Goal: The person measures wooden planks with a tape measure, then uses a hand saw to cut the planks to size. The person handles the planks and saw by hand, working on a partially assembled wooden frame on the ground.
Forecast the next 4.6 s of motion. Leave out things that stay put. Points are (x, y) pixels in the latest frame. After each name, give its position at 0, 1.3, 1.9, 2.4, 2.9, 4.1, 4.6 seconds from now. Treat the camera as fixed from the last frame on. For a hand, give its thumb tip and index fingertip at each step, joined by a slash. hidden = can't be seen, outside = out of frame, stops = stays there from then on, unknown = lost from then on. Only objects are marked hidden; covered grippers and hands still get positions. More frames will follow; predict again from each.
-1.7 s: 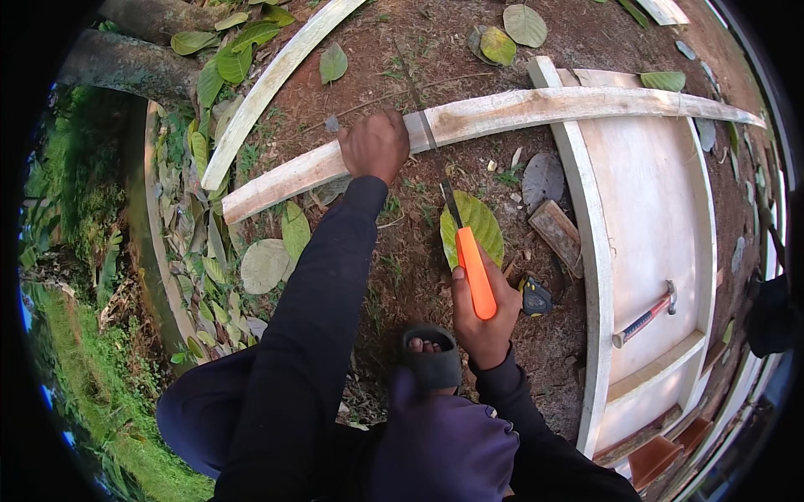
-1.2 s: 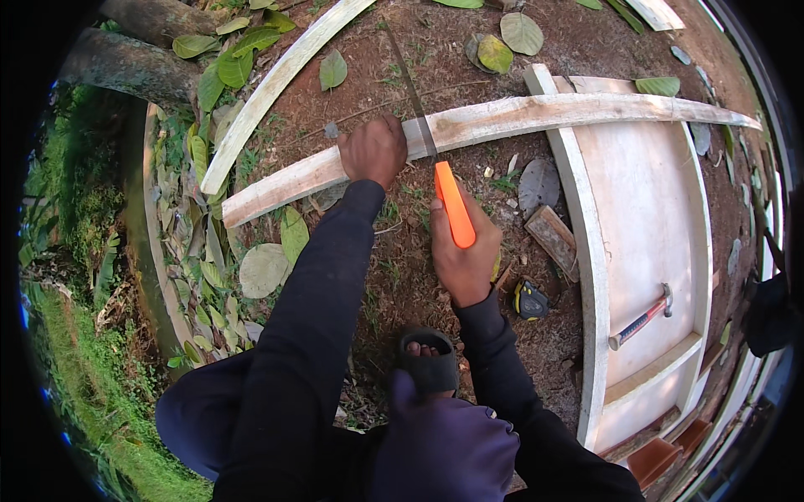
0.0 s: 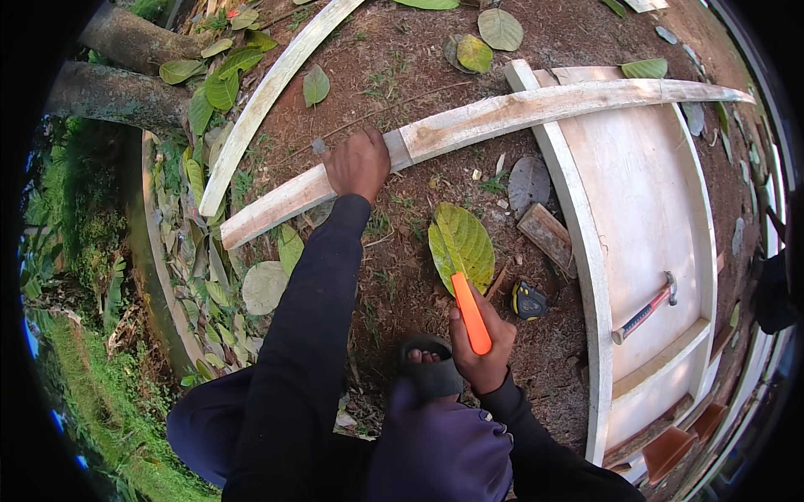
hand saw with orange handle: (461, 282) (472, 324) (446, 239) (420, 179) (398, 161) (464, 293) (453, 254)
right hand: (452, 312)/(464, 279) (464, 346)/(477, 312) (439, 272)/(452, 241) (414, 218)/(433, 187) (401, 215)/(420, 179) (454, 317)/(467, 283) (445, 283)/(458, 251)

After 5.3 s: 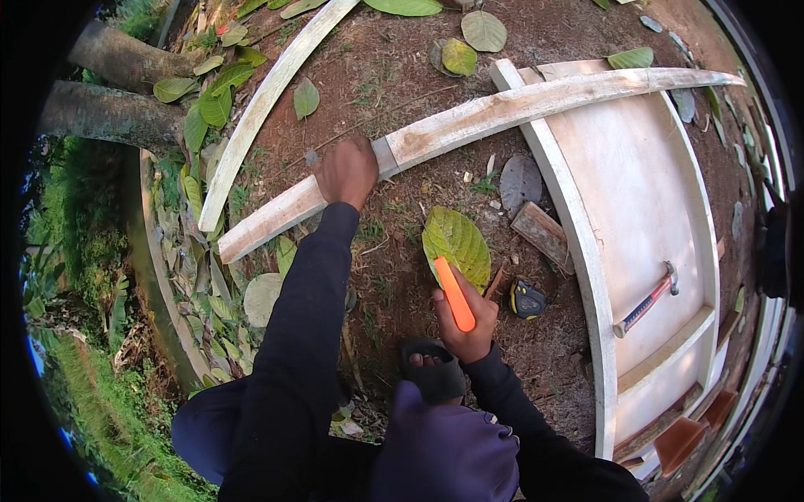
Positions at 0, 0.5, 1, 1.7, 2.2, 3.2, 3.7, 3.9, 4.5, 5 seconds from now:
hand saw with orange handle: (443, 267) (459, 304) (468, 327) (413, 166) (415, 188) (438, 254) (459, 297) (433, 220) (418, 177) (428, 196)
right hand: (437, 294)/(450, 263) (453, 326)/(462, 296) (463, 336)/(472, 306) (415, 220)/(427, 192) (412, 227)/(425, 196) (434, 282)/(445, 249) (455, 320)/(465, 290) (429, 249)/(439, 219) (413, 208)/(423, 181) (427, 236)/(435, 209)

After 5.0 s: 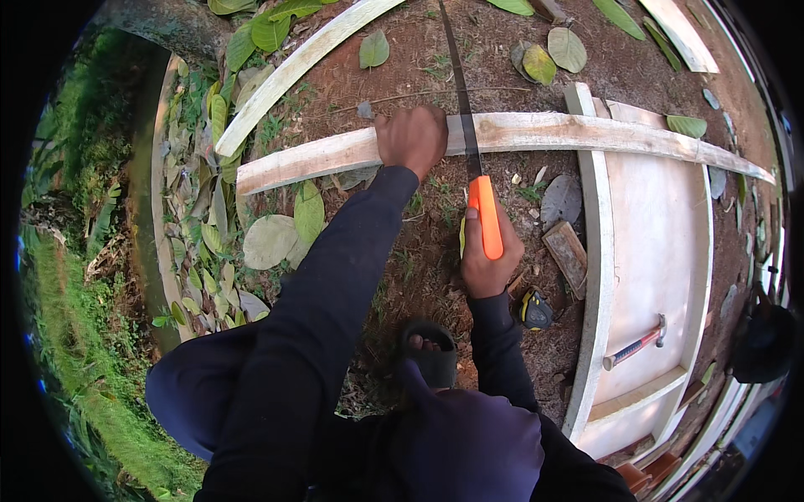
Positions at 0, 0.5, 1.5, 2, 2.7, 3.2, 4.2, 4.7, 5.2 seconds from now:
hand saw with orange handle: (482, 186) (482, 240) (485, 297) (490, 237) (489, 215) (490, 282) (482, 309) (480, 282) (480, 219)
left hand: (435, 119)/(432, 133) (434, 116)/(429, 131) (427, 110)/(419, 126) (438, 114)/(430, 133) (436, 113)/(428, 131) (438, 111)/(428, 128) (426, 102)/(409, 118) (424, 109)/(408, 123) (429, 110)/(414, 127)
right hand: (471, 225)/(485, 201) (472, 264)/(487, 238) (480, 321)/(496, 289) (488, 254)/(503, 225) (484, 237)/(499, 210) (480, 294)/(498, 265) (469, 319)/(490, 290) (465, 295)/(485, 265) (471, 249)/(489, 220)

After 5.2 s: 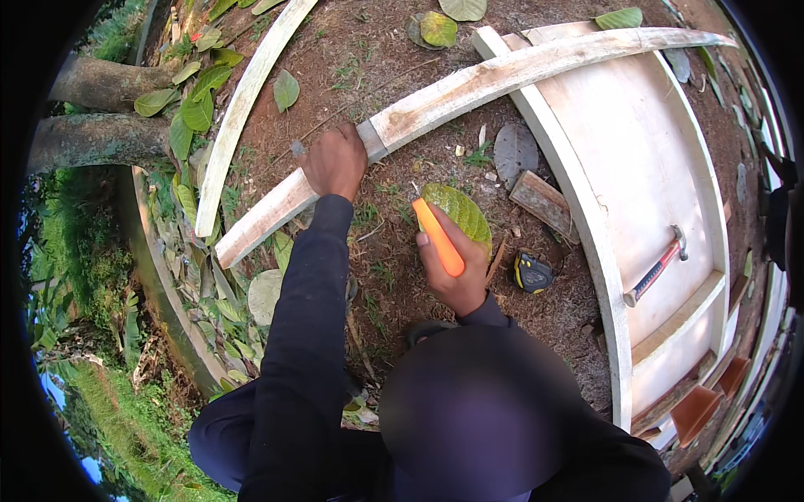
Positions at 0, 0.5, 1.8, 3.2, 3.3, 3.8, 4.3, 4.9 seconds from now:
hand saw with orange handle: (422, 210) (401, 159) (447, 238) (403, 171) (393, 158) (416, 199) (441, 250) (473, 294)
right hand: (425, 242)/(432, 206) (405, 209)/(416, 176) (444, 267)/(451, 234) (412, 222)/(422, 185) (406, 213)/(416, 177) (419, 236)/(429, 197) (435, 275)/(445, 236) (466, 314)/(474, 277)

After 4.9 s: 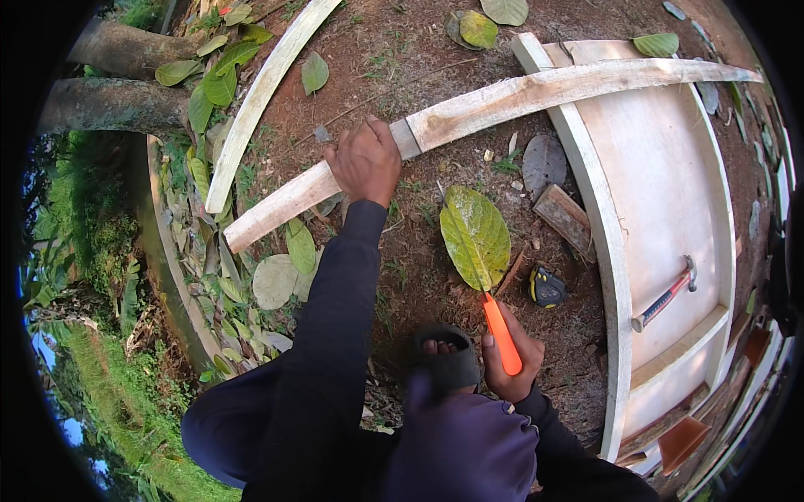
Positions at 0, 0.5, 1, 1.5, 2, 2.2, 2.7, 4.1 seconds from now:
hand saw with orange handle: (490, 306) (477, 277) (456, 219) (431, 162) (437, 175) (492, 323) (475, 304) (473, 286)
right hand: (480, 325)/(493, 289) (467, 300)/(480, 265) (456, 268)/(471, 230) (437, 210)/(451, 177) (441, 229)/(455, 196) (482, 334)/(495, 296) (463, 317)/(476, 280) (463, 313)/(476, 279)

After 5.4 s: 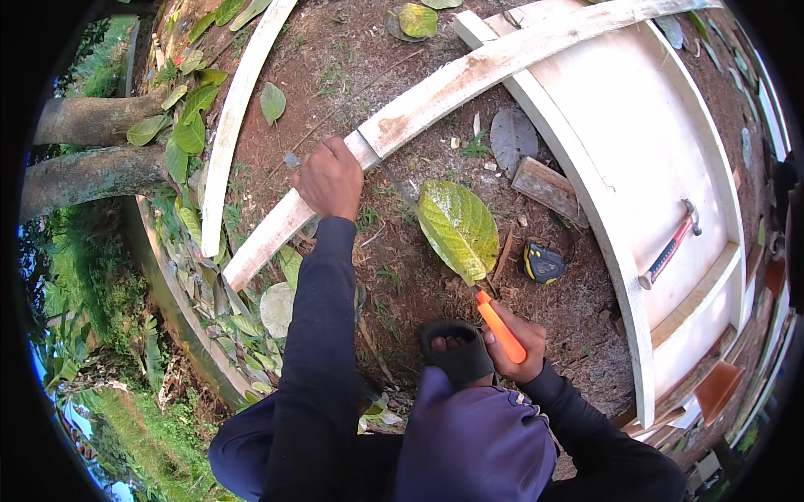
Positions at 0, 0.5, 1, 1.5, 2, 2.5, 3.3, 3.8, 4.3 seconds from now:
hand saw with orange handle: (485, 306) (465, 281) (442, 243) (418, 210) (396, 180) (384, 171) (447, 227) (407, 181) (408, 186)
left hand: (333, 142)/(335, 161) (333, 142)/(332, 159) (334, 139)/(335, 158) (335, 137)/(336, 156) (336, 136)/(336, 156) (336, 137)/(335, 155) (348, 135)/(351, 155) (347, 131)/(347, 152) (339, 130)/(344, 150)
right hand: (477, 316)/(480, 281) (463, 301)/(467, 266) (447, 276)/(452, 239) (430, 256)/(436, 218) (410, 228)/(415, 192) (405, 225)/(412, 184) (446, 261)/(453, 223) (424, 226)/(432, 191) (427, 235)/(435, 200)

